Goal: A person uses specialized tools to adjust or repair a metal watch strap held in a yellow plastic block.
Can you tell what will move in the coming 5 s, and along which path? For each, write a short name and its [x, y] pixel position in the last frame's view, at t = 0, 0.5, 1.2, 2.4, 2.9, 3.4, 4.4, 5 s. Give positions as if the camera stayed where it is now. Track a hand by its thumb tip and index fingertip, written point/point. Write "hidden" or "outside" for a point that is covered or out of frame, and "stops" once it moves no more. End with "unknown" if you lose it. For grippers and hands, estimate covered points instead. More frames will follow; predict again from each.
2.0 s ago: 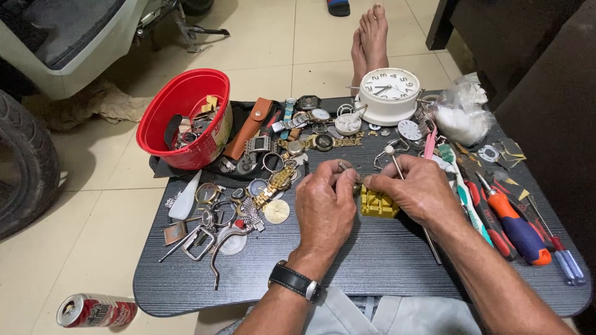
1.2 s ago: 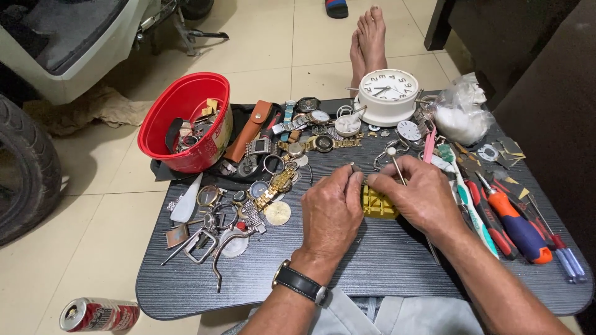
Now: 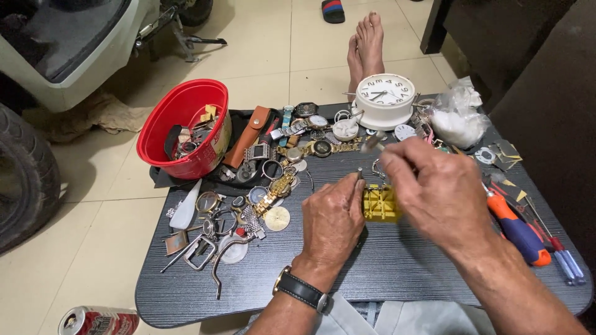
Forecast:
yellow plastic holder block: [381, 203] [381, 203] [381, 203] [385, 215] [383, 216] [385, 214] [390, 211] [390, 211]
small watchmaker's hammer: [387, 154] [390, 146] [401, 163] [377, 168] [385, 170] [390, 167] [415, 162] [433, 169]
thin metal pin punch: [359, 174] [360, 174] [359, 176] hidden [363, 194] [363, 195] [358, 185] [361, 183]
left hand: [360, 187]/[361, 186] [360, 186]/[359, 180] [360, 188]/[362, 186] [362, 202]/[356, 195] [359, 197]/[358, 194] [359, 200]/[357, 193] [348, 191]/[350, 185] [349, 186]/[348, 189]
right hand: [390, 159]/[387, 159] [392, 154]/[389, 147] [405, 168]/[399, 172] [369, 176]/[367, 174] [376, 172]/[374, 175] [379, 175]/[377, 174] [396, 166]/[398, 168] [419, 174]/[414, 181]

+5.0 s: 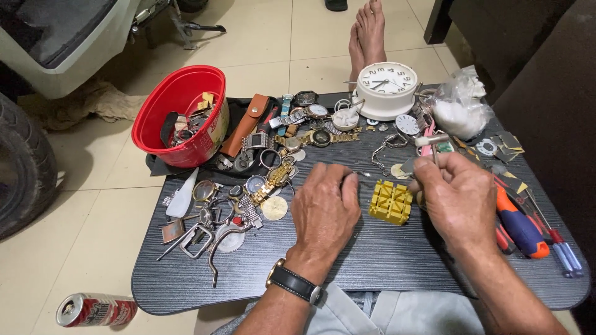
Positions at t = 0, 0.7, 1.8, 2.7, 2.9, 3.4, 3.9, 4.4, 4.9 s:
small watchmaker's hammer: [436, 160] [412, 167] [404, 177] [408, 177] [405, 175] [404, 174] [419, 166] [421, 180] [414, 181]
thin metal pin punch: [361, 174] hidden hidden hidden hidden hidden [391, 171] [343, 152] [353, 159]
watch with thin dark metal strap: [358, 182] [358, 186] [373, 182] [362, 190] [358, 186] [355, 187] [375, 187] [363, 185] [362, 184]
left hand: [350, 177]/[348, 180] [370, 180]/[368, 178] [361, 184]/[372, 178] [366, 185]/[377, 178] [363, 184]/[372, 176] [361, 178]/[369, 166] [391, 176]/[395, 161] [333, 161]/[341, 149] [343, 177]/[360, 160]
right hand: [421, 165]/[416, 173] [395, 171]/[395, 161] [396, 188]/[392, 170] [394, 191]/[397, 169] [394, 189]/[397, 165] [397, 189]/[395, 164] [403, 183]/[397, 165] [391, 181]/[405, 183] [390, 187]/[401, 186]

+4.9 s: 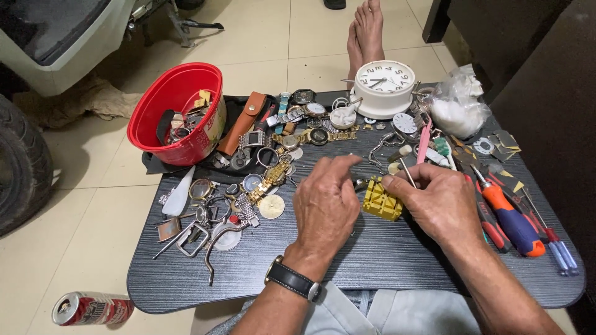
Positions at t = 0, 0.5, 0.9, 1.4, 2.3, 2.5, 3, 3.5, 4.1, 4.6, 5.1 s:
watch with thin dark metal strap: [359, 183] [365, 177] [364, 179] [362, 181] [371, 179] stops
left hand: [340, 176]/[357, 158] [349, 185]/[363, 174] [352, 185]/[364, 172] [345, 163]/[360, 147] [353, 167]/[357, 144] [353, 165]/[351, 129] [357, 167]/[363, 161] stops

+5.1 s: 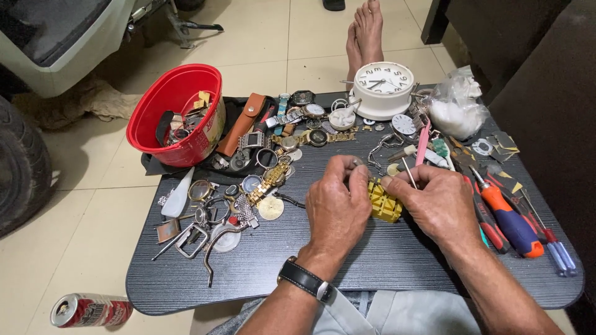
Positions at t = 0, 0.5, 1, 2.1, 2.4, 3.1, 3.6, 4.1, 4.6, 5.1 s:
thin metal pin punch: [356, 164] hidden hidden hidden [350, 167] [350, 153] [364, 162] [362, 164] [368, 168] [368, 168]
watch with thin dark metal strap: [373, 180] [354, 179] [357, 178] [353, 182] [349, 184] [292, 201] [298, 203] stops
left hand: [357, 171]/[363, 167] [366, 182]/[365, 181] [367, 184]/[372, 180] [365, 186]/[370, 180] [361, 185]/[366, 184] [354, 164]/[336, 122] [366, 171]/[371, 165] [365, 174]/[371, 169] [372, 176]/[377, 173] [370, 176]/[376, 173]

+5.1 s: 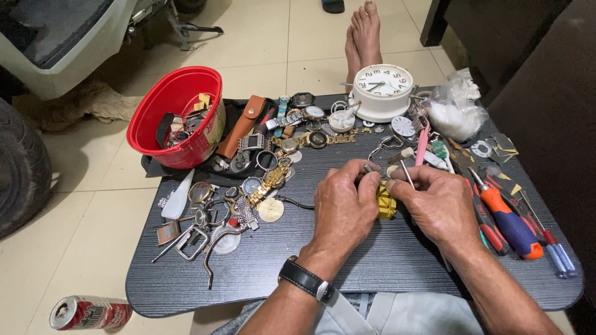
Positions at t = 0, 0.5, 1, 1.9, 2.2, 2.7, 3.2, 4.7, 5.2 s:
small watchmaker's hammer: [411, 181] [411, 182] [411, 181] [413, 168] [413, 168] [415, 170] [419, 169] [409, 181] [410, 184]
thin metal pin punch: [368, 169] [366, 170] [371, 169] [388, 172] [390, 173] [390, 175] [392, 175] [376, 171] [374, 172]
left hand: [371, 178]/[376, 175] [369, 177]/[377, 174] [372, 175]/[378, 172] [385, 180]/[385, 178] [387, 182]/[387, 177] [386, 183]/[387, 180] [386, 184]/[389, 180] [376, 178]/[380, 184] [373, 179]/[377, 179]
right hand: [391, 191]/[395, 180] [391, 190]/[394, 181] [392, 190]/[395, 179] [411, 176]/[403, 180] [417, 178]/[415, 170] [423, 185]/[418, 174] [428, 181]/[424, 167] [399, 189]/[400, 190] [397, 188]/[398, 191]

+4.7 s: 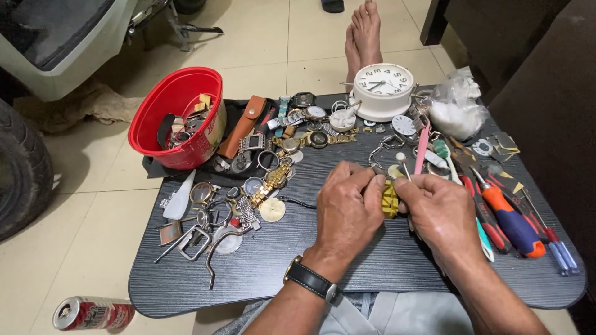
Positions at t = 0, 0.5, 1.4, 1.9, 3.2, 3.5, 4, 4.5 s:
thin metal pin punch: [376, 170] [375, 171] [372, 170] [353, 163] [344, 164] stops
left hand: [376, 178]/[381, 184] [373, 179]/[378, 178] [370, 177]/[377, 180] [351, 169]/[358, 170] [356, 179]/[364, 166] [357, 179]/[366, 165] [358, 181]/[367, 167] [351, 169]/[345, 145]

